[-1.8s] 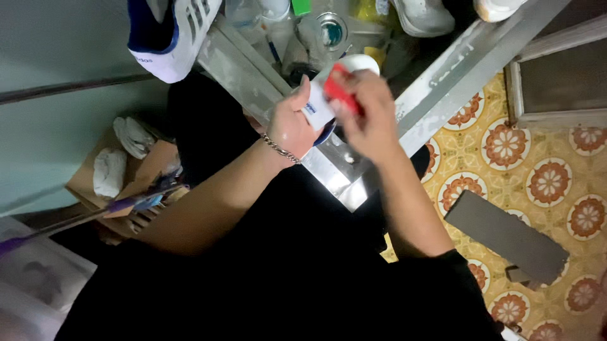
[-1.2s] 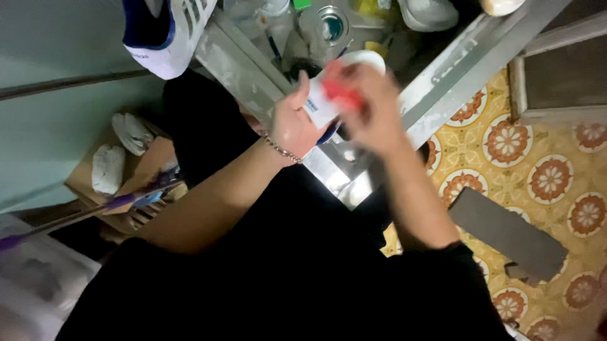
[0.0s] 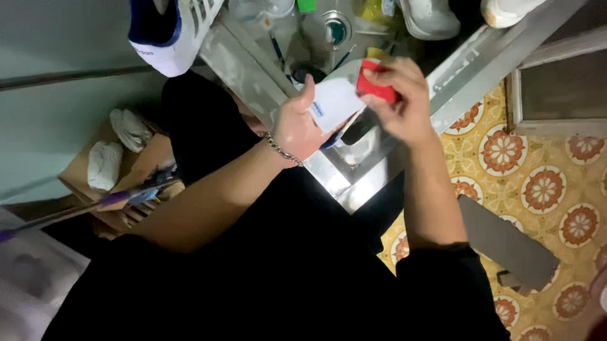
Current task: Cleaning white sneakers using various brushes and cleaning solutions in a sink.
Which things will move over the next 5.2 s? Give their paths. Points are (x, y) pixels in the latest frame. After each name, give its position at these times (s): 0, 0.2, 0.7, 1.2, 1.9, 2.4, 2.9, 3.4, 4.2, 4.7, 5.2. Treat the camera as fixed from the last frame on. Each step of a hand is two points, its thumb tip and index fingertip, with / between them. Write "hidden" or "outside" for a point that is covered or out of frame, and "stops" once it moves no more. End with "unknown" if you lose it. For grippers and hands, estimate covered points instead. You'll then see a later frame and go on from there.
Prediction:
white sneaker with dark stripes and blue lining: (338, 98) (336, 94) (351, 82) (339, 100) (349, 82) (338, 98) (353, 85) (332, 105) (345, 58) (363, 31) (341, 36)
red scrub brush: (376, 82) (350, 102) (330, 103) (368, 72) (338, 111) (372, 88) (332, 115) (349, 85) hidden hidden (365, 66)
left hand: (309, 77)/(345, 84) (307, 77)/(334, 102) (307, 76)/(340, 79) (311, 73)/(341, 77) (310, 71)/(339, 85) (310, 76)/(344, 81) (309, 75)/(342, 86) (308, 78)/(344, 90) (349, 38)/(353, 41) (333, 24)/(330, 40) outside/(306, 14)
right hand: (364, 98)/(365, 80) (340, 119)/(337, 107) (337, 111)/(328, 97) (346, 84)/(352, 66) (329, 121)/(330, 104) (348, 116)/(345, 93) (314, 134)/(317, 112) (339, 106)/(338, 87) (390, 15)/(363, 31) outside/(405, 7) (261, 14)/outside

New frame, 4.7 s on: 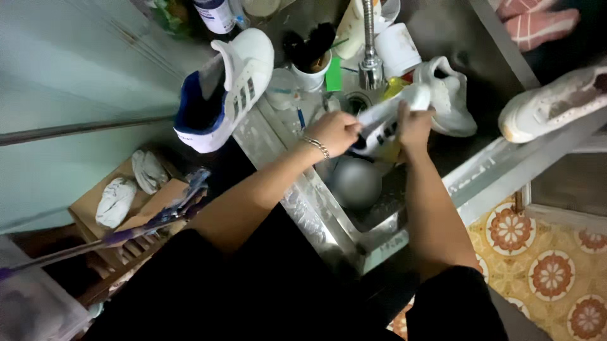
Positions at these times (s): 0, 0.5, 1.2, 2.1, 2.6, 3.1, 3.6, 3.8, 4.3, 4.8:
white sneaker with dark stripes and blue lining: (387, 123) (369, 127) stops
white plastic jar: hidden hidden hidden hidden hidden hidden hidden outside (442, 107) (412, 122)
round white jar lid: hidden hidden hidden hidden hidden hidden hidden hidden (456, 96) (395, 106)
clear plastic cup: (283, 91) hidden hidden (352, 76) (360, 74) hidden hidden hidden hidden hidden
left hand: (362, 124)/(357, 134) (354, 97)/(339, 116) (344, 98)/(338, 105) (319, 71)/(323, 74) (328, 72)/(328, 73) (333, 62)/(334, 67) (343, 60)/(346, 59) (347, 59)/(347, 59) (385, 99)/(382, 80) (410, 118)/(399, 94)
right hand: (404, 96)/(428, 104) (295, 97)/(299, 81) (299, 94)/(307, 98) (348, 101)/(351, 96) (356, 92)/(359, 104) (386, 54)/(390, 47) unknown

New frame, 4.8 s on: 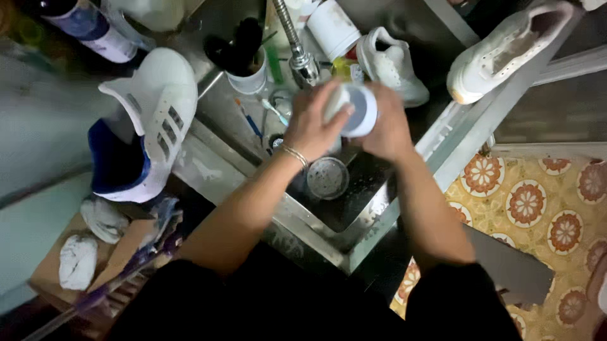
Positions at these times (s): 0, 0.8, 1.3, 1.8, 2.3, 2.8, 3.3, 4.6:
white plastic jar: (358, 112) (324, 54) (322, 58) (319, 56) (321, 53) (321, 55) (333, 47) (358, 139)
round white jar lid: (335, 102) (300, 111) (301, 111) (300, 111) (302, 112) (303, 111) (305, 109) (363, 123)
left hand: (352, 114)/(337, 87) (313, 114)/(293, 106) (313, 113)/(294, 101) (312, 113)/(293, 108) (315, 115)/(295, 108) (316, 113)/(296, 99) (321, 110)/(305, 95) (372, 148)/(387, 113)
right hand: (349, 130)/(364, 89) (333, 57)/(322, 28) (335, 59)/(316, 29) (333, 57)/(320, 32) (334, 60)/(321, 34) (329, 58)/(321, 35) (341, 67)/(342, 30) (333, 161)/(379, 116)

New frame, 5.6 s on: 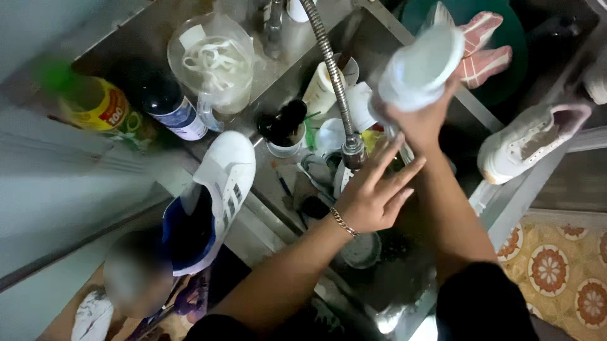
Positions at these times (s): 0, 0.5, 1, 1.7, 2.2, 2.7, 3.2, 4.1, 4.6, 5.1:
white plastic jar: (414, 81) outside (338, 12) (338, 12) hidden hidden hidden hidden hidden hidden
pale squeeze bottle: (322, 90) (322, 90) (323, 88) (424, 128) (408, 208) (405, 195) (423, 150) (400, 131) (390, 128) (394, 128)
yellow bottle cap: (336, 74) (336, 74) (334, 72) (470, 131) (413, 201) (403, 175) (372, 167) (325, 154) stops
left hand: (410, 189)/(422, 163) (403, 180)/(410, 153) (388, 175)/(414, 166) (423, 214)/(442, 195) (419, 212)/(432, 193) (402, 183)/(411, 168) (316, 152)/(323, 155) (316, 152)/(320, 147) stops
right hand: (378, 105)/(429, 71) outside (329, 83)/(336, 61) (411, 144)/(446, 126) (396, 223)/(414, 200) (397, 199)/(412, 182) (396, 150)/(394, 131) (370, 138)/(362, 123) (363, 135)/(356, 122) (364, 135)/(358, 126)

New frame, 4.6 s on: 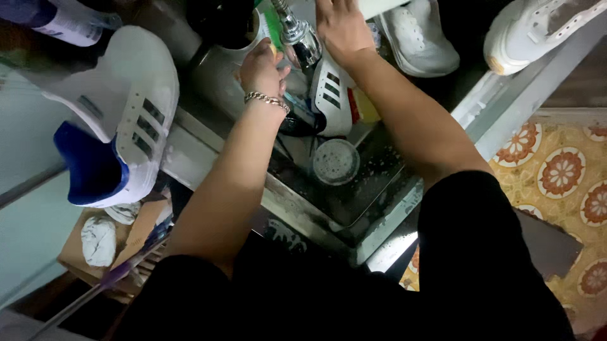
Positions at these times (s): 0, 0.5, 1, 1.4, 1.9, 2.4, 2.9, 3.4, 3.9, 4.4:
pale squeeze bottle: (372, 8) (378, 6) (386, 11) (386, 35) (373, 98) (362, 102) (366, 100) (362, 102) (248, 92) (211, 76)
yellow bottle cap: (273, 50) (275, 51) (303, 57) (332, 64) (368, 73) (364, 78) (372, 71) (365, 84) (257, 80) (199, 63)
blue-handled paintbrush: (252, 103) (252, 103) (252, 103) (252, 103) (252, 103) (252, 103) (252, 103) (252, 103) (252, 93) (251, 82)
left hand: (260, 51)/(269, 40) (265, 50)/(273, 42) (281, 47)/(280, 42) (314, 57)/(313, 70) (373, 85)/(379, 64) (368, 89)/(382, 68) (369, 82)/(384, 61) (367, 100)/(369, 43) (219, 133)/(234, 113) (196, 147)/(202, 137)
right hand: (333, 21)/(322, 1) (336, 21)/(327, 8) (348, 24)/(342, 22) (368, 49)/(391, 16) (357, 105)/(371, 80) (347, 107)/(367, 90) (350, 107)/(371, 92) (342, 118)/(350, 82) (242, 111)/(248, 97) (245, 89)/(249, 69)

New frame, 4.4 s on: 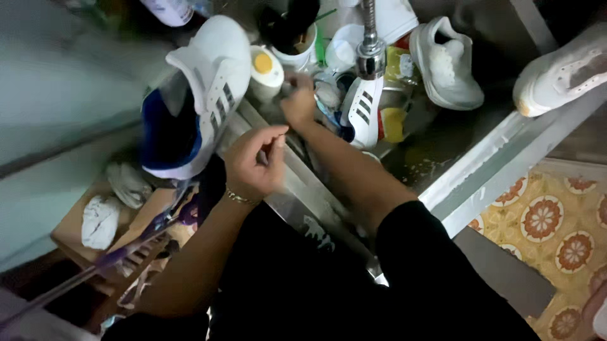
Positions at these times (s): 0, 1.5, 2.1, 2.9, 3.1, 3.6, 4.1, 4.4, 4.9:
clear plastic cup: (344, 48) (350, 42) (372, 67) (360, 147) (367, 146) stops
blue-handled paintbrush: (292, 89) (514, 80) (518, 107) (420, 184) (424, 179) (425, 197) (425, 204) (426, 209) (408, 202)
left hand: (282, 135)/(288, 127) (338, 64)/(329, 61) (366, 97)/(354, 77) (336, 166)/(345, 158) (334, 162)/(337, 176) (336, 164)/(337, 179) (337, 159)/(337, 172) (337, 158)/(337, 174) (333, 165)/(328, 173)
right hand: (285, 94)/(293, 77) (491, 70)/(509, 50) (449, 77)/(470, 82) (403, 180)/(419, 180) (408, 184)/(417, 187) (428, 204)/(418, 201) (422, 211)/(411, 210) (425, 216)/(413, 213) (409, 211)/(401, 201)

